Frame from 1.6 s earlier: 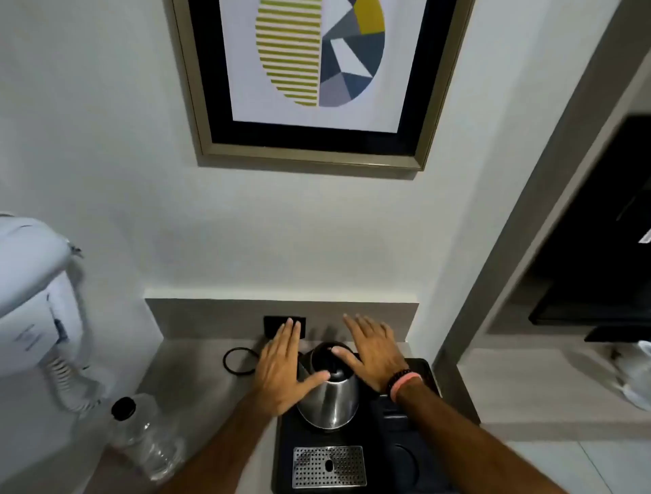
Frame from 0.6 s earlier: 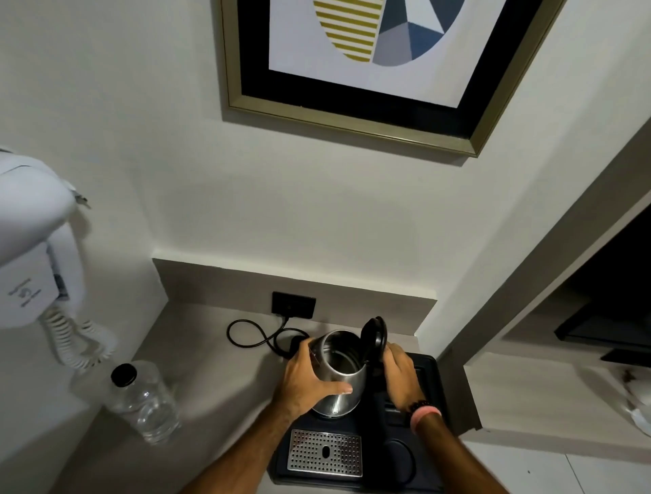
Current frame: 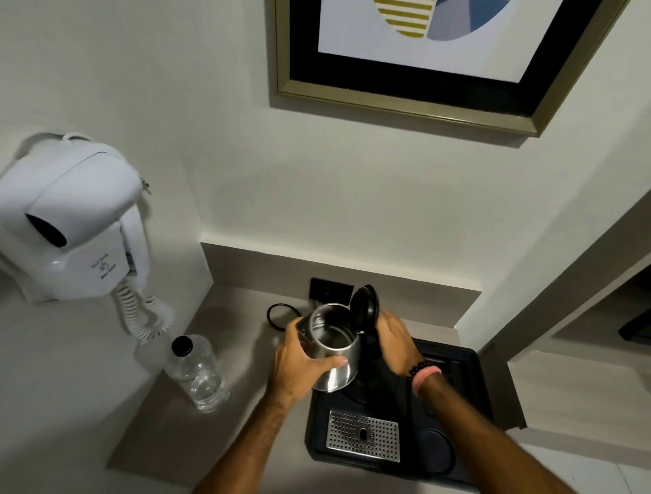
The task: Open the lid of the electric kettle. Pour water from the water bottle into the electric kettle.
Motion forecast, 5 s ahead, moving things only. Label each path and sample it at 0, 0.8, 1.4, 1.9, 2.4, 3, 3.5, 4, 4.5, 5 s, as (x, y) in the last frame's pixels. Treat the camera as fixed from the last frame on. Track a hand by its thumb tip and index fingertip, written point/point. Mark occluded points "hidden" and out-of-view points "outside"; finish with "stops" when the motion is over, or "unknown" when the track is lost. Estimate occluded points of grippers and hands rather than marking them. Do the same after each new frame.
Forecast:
stainless steel electric kettle: (333, 347) (276, 354) stops
clear plastic water bottle: (197, 374) (197, 374) (199, 370) (198, 376) (195, 372) (196, 372) (195, 374) (212, 375) (211, 386) (212, 386)
black bottle cap: (182, 346) (182, 346) (181, 345) (182, 346) (204, 353) (259, 408) stops
left hand: (346, 365)/(308, 321) (285, 366)/(252, 337) (192, 351)/(181, 348) (202, 343)/(184, 343) (218, 354)/(203, 347) (269, 415)/(252, 404) (230, 367)/(171, 361) (241, 373)/(226, 331) (240, 388)/(233, 348) (240, 389)/(235, 349)
right hand: (377, 314)/(366, 329) (300, 313)/(295, 316) (299, 316)/(315, 306) (306, 319)/(323, 299) (304, 318)/(320, 287) (301, 318)/(311, 287) stops

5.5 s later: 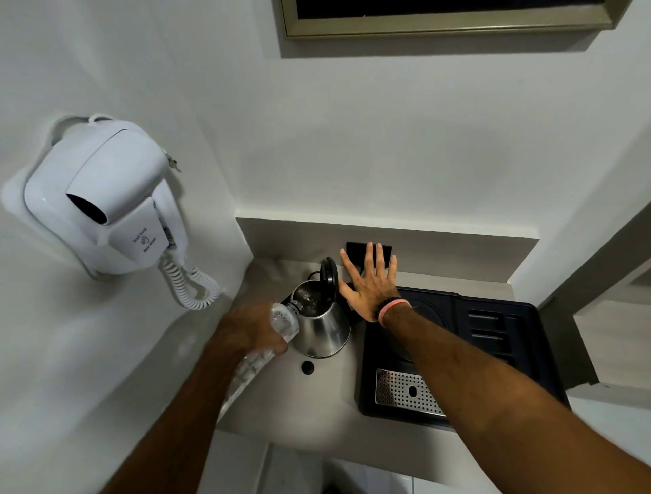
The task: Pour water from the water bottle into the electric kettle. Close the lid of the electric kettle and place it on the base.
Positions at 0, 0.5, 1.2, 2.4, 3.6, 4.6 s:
clear plastic water bottle: (260, 348) (261, 346) (241, 329) stops
black bottle cap: (307, 368) (307, 368) (307, 368) (307, 367) (222, 306) (224, 306)
left hand: (285, 350)/(275, 316) (286, 347)/(273, 309) (263, 319)/(209, 302) (313, 364)/(303, 357) (228, 307)/(224, 301) (319, 299)/(287, 281)
right hand: (338, 280)/(347, 249) (338, 281)/(346, 250) (339, 281)/(345, 252) (339, 283)/(345, 255) (340, 284)/(346, 258) (331, 291)/(341, 262)

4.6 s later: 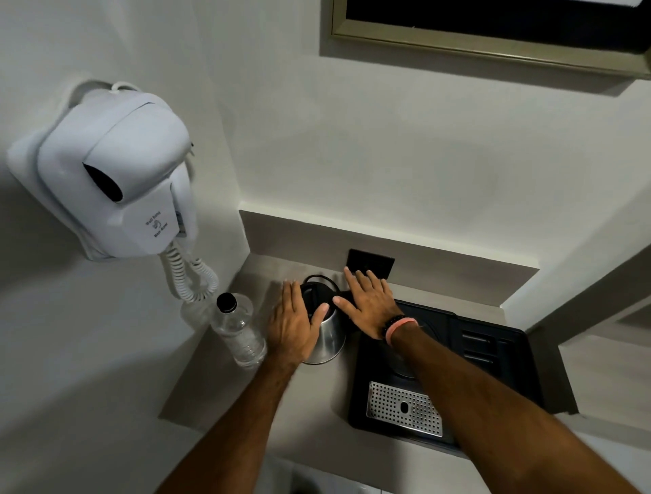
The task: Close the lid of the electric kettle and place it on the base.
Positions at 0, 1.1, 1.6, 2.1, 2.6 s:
stainless steel electric kettle: (321, 324) (400, 317) (431, 336) stops
left hand: (323, 304)/(291, 282) (426, 330)/(385, 269) (460, 352)/(422, 289) (449, 343)/(397, 279) (425, 344)/(386, 283)
right hand: (336, 298)/(347, 269) (434, 307)/(438, 295) (466, 330)/(471, 316) (469, 338)/(496, 307) (470, 343)/(490, 316)

